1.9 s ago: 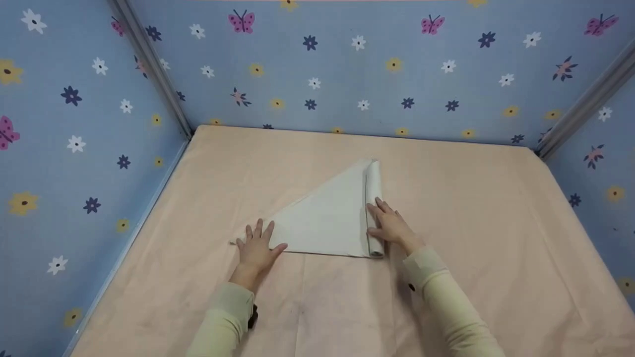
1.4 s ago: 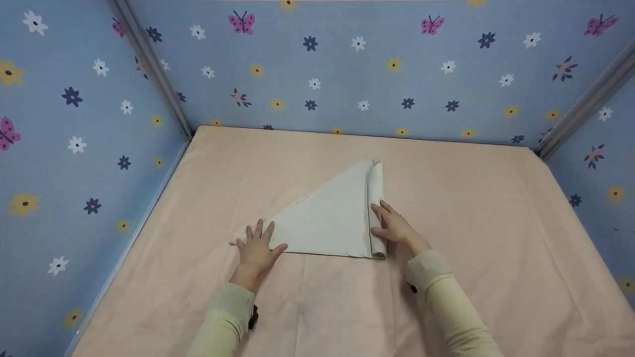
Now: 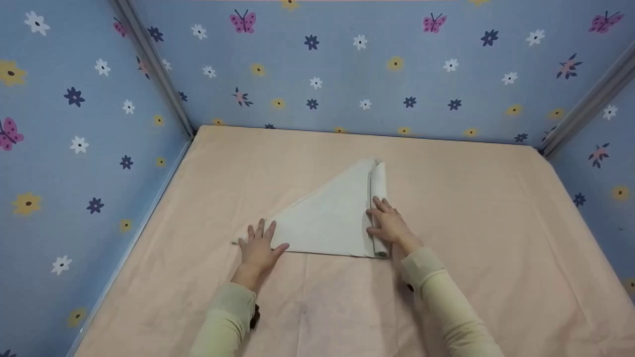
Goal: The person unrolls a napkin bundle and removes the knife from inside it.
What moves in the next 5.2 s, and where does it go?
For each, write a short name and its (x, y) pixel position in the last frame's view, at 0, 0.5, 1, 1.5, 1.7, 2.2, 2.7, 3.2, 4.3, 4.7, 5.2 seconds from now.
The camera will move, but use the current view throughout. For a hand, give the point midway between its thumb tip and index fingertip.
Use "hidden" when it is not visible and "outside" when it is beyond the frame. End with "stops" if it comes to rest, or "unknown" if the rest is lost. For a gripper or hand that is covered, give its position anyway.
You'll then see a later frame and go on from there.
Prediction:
right hand: (360, 215) (363, 215) (366, 215) (368, 213) (370, 213) (373, 213) (376, 213) (383, 213) (379, 212) (375, 214) (375, 217)

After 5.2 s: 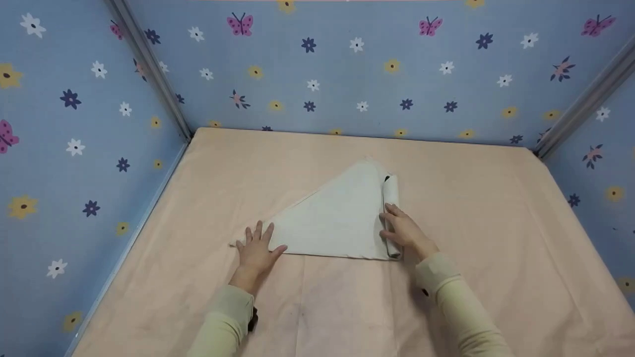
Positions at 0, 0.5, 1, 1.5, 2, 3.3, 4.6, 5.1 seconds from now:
dark table knife: (387, 178) (388, 179) (389, 180) (390, 180) (391, 179) (396, 182) (402, 186) (402, 185)
right hand: (373, 218) (375, 219) (378, 219) (380, 219) (382, 219) (391, 218) (402, 218) (400, 218)

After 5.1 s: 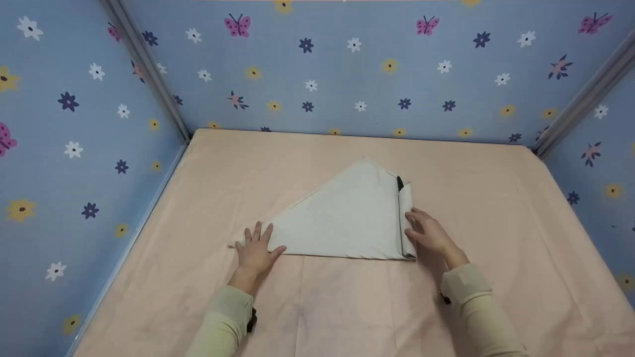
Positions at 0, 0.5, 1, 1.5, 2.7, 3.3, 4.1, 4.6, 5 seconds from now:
dark table knife: (401, 184) (401, 185) (401, 185) (401, 185) (404, 187) (407, 188) (410, 191) stops
right hand: (399, 217) (388, 221) (386, 223) (388, 225) (394, 224) (399, 223) (405, 224) stops

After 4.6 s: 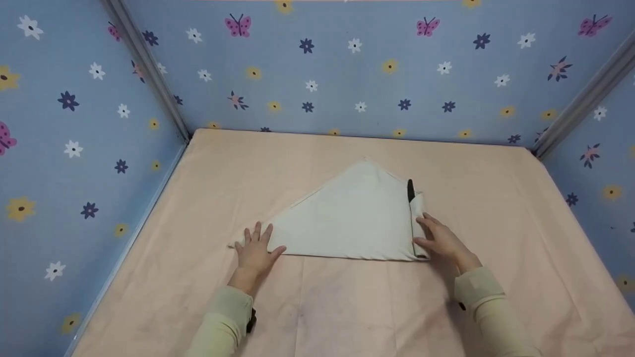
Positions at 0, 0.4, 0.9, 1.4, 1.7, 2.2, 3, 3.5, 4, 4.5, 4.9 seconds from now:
dark table knife: (411, 192) (411, 193) (411, 192) (411, 194) (411, 194) (414, 194) (417, 194) (419, 195) (422, 196) stops
right hand: (408, 225) (407, 223) (399, 219) (399, 222) (400, 223) (404, 223) (409, 222) (412, 222) (415, 223) (422, 223) (423, 223)

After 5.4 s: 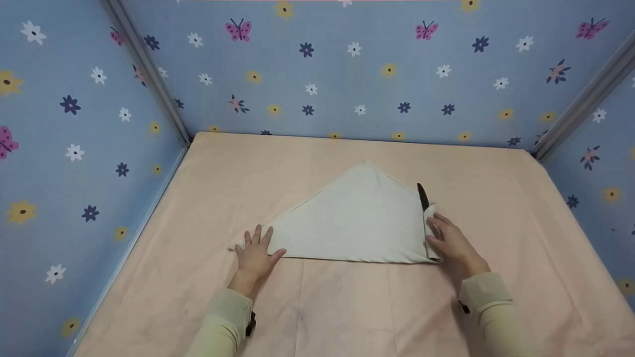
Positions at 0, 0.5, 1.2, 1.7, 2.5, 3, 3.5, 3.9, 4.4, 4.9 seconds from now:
dark table knife: (424, 200) (424, 201) (424, 201) (426, 201) (430, 202) (430, 202) (437, 203) stops

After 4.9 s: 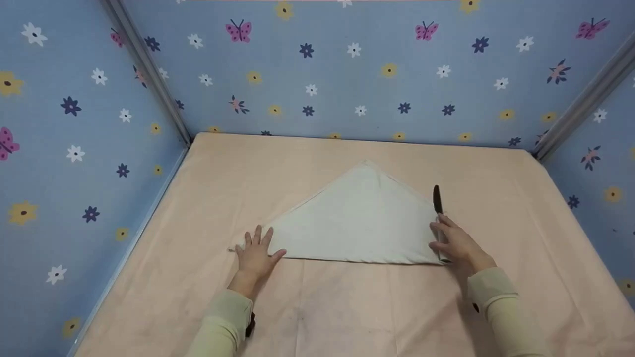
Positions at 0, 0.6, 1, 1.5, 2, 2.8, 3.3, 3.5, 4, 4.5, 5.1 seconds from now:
dark table knife: (439, 205) (438, 208) (439, 209) (440, 210) (444, 209) (447, 210) (447, 211) (447, 211) (448, 212) (450, 214) (454, 215)
right hand: (423, 229) (426, 231) (429, 231) (432, 231) (437, 231) (443, 231) (440, 230) (438, 231) (436, 233) (439, 233) (444, 234)

